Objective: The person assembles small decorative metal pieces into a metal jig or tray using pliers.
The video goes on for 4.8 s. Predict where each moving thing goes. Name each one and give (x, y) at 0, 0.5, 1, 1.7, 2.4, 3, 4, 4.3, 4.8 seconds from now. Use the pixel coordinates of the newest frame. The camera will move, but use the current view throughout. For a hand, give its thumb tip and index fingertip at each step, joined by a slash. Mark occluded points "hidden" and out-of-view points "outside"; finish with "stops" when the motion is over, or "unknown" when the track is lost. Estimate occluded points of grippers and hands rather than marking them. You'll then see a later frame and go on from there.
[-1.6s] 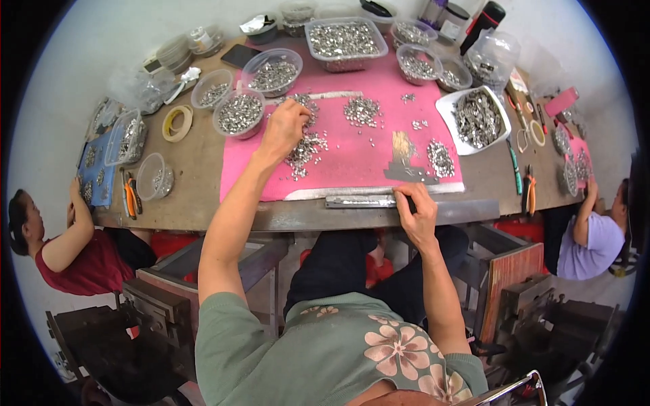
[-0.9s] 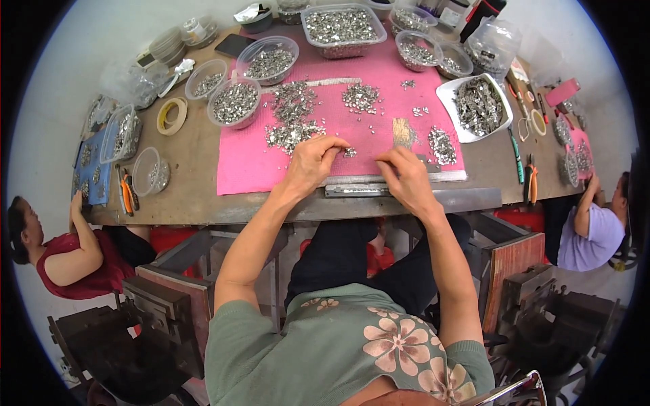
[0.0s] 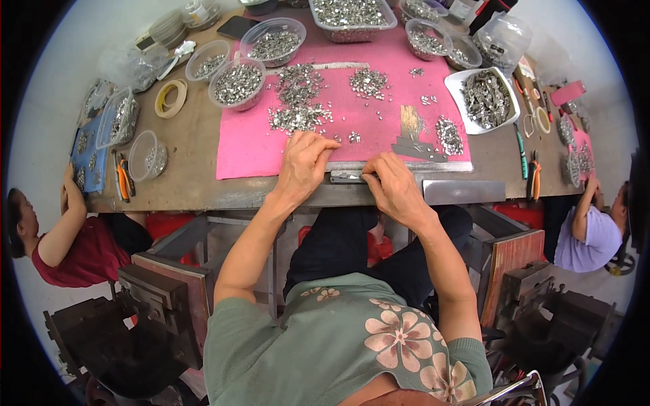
left hand: (328, 150)/(336, 145) (325, 151)/(323, 147) (331, 158)/(330, 154) (352, 178)/(352, 172) (351, 179)/(352, 171) (342, 140)/(341, 136) (359, 178)/(359, 173) (360, 180)/(361, 174) (353, 168)/(354, 162)
right hand: (366, 176)/(369, 172) (366, 186)/(365, 181) (367, 166)/(369, 161) (361, 141)/(365, 137) (370, 143)/(374, 140) (376, 174)/(378, 173) (363, 141)/(360, 134) (365, 139)/(365, 134) (354, 140)/(359, 136)

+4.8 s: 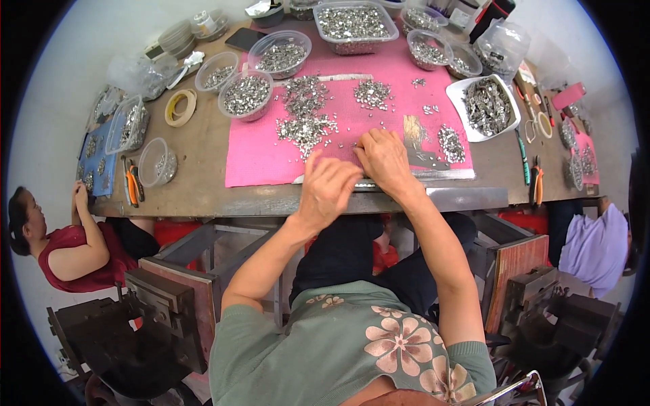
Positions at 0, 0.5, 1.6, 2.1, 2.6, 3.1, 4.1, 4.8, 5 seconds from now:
long metal jig: (370, 185) (370, 185) (382, 184) (376, 184) (373, 184) (371, 185) (381, 182) (389, 181) (386, 181)
left hand: (357, 177)/(358, 171) (340, 148)/(340, 143) (371, 187)/(373, 181) (370, 192)/(369, 176) (369, 191)/(365, 183) (353, 144)/(348, 138) (373, 178)/(374, 174) (378, 186)/(380, 180) (378, 193)/(383, 179)
right hand: (358, 149)/(363, 146) (386, 158)/(388, 155) (389, 161)/(391, 158) (385, 185)/(387, 181) (384, 187)/(385, 183) (369, 155)/(372, 150) (391, 185)/(393, 181) (413, 176)/(414, 172) (413, 175)/(413, 172)

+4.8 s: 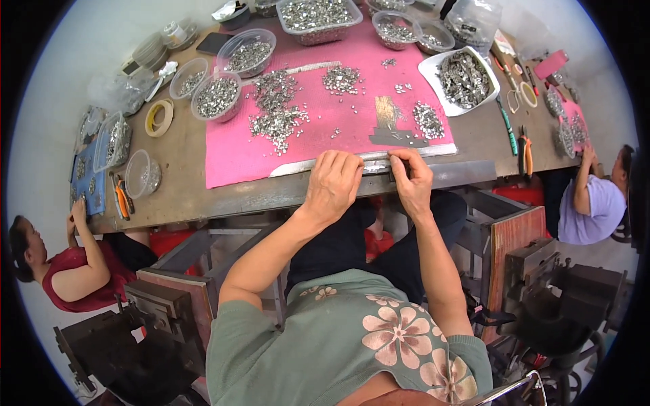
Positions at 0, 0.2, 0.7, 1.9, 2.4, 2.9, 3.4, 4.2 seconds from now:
long metal jig: (370, 165) (367, 166) (356, 165) (524, 266) (526, 271) (530, 265) (528, 263) (525, 260)
dark iron press handwheel: (554, 374) (554, 374) (554, 374) (554, 374) (575, 372) (576, 370) (573, 369) (567, 376)
left hand: (358, 171)/(358, 165) (358, 178)/(362, 163) (327, 178)/(321, 161) (540, 255)/(546, 254) (516, 291)/(536, 261) (511, 292)/(536, 264) unknown
right hand: (394, 158)/(393, 153) (393, 157)/(393, 153) (390, 186)/(391, 157) (510, 272)/(518, 287) (509, 402)/outside unknown

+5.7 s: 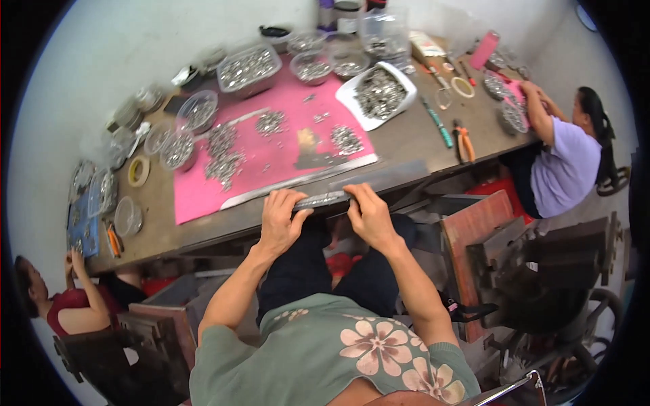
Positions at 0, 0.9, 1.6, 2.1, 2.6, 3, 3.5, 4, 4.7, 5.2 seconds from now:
long metal jig: (322, 200) (292, 188) (276, 194) (277, 191) (283, 191) (285, 191) (285, 191) (285, 191) (280, 190) (292, 188)
left hand: (308, 210)/(304, 197) (290, 199)/(288, 186) (267, 216)/(254, 199) (281, 204)/(264, 182) (282, 202)/(270, 185) (325, 160)/(324, 157) (328, 160)/(326, 156) (296, 167)/(292, 164) (284, 173)/(282, 171) (296, 191)/(292, 187)
right hand: (353, 201)/(348, 187) (309, 197)/(311, 169) (305, 197)/(308, 178) (306, 186)/(301, 175) (345, 160)/(343, 156) (336, 166)/(337, 162) (338, 164)/(339, 160) (334, 164)/(335, 160) (305, 189)/(304, 185) (317, 185)/(314, 179)

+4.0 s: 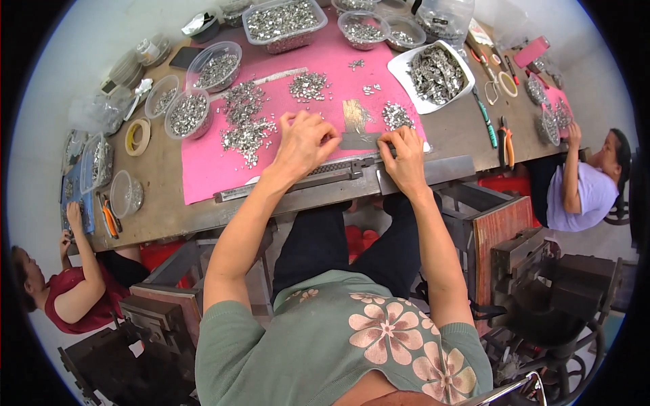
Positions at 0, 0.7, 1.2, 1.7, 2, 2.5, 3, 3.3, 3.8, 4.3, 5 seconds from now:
long metal jig: (325, 173) (324, 172) (340, 172) (342, 169) (339, 169) (330, 173) (332, 173) (332, 172) (333, 174) (331, 172) (314, 175)
left hand: (338, 142)/(333, 138) (323, 147)/(321, 144) (336, 171)/(334, 166) (340, 169)/(334, 160) (335, 167)/(329, 160) (320, 169)/(319, 165) (328, 167)/(325, 160) (337, 170)/(325, 156) (332, 169)/(326, 158) (320, 162)/(324, 151) (290, 148)/(270, 125)
right hand: (380, 144)/(383, 140) (347, 169)/(348, 165) (361, 166)/(361, 161) (397, 144)/(399, 140) (396, 143)/(398, 140) (367, 157)/(369, 154) (341, 171)/(340, 167) (378, 130)/(375, 125) (378, 91)/(383, 91) (351, 162)/(357, 160) (358, 173)/(356, 163)

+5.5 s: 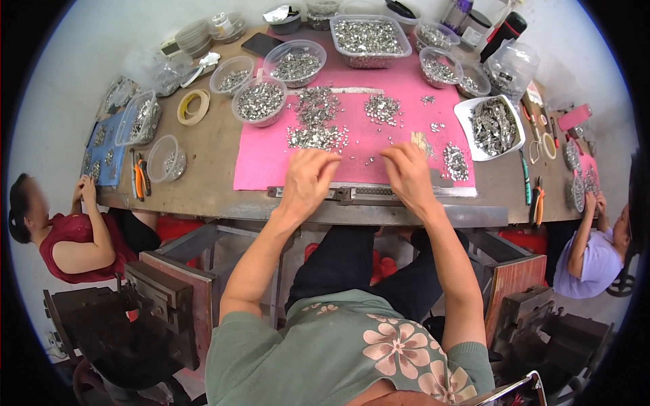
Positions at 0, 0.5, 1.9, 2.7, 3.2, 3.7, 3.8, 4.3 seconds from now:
left hand: (340, 169)/(340, 158) (334, 157)/(330, 151) (339, 168)/(338, 164) (354, 179)/(355, 175) (355, 180)/(354, 175) (336, 155)/(334, 150) (336, 157)/(334, 152) (331, 159)/(329, 154)
right hand: (389, 158)/(386, 152) (361, 141)/(363, 136) (370, 195)/(371, 191) (372, 165)/(375, 164) (375, 195)/(378, 191) (360, 160)/(360, 156) (351, 153)/(348, 149) (344, 156)/(347, 151)

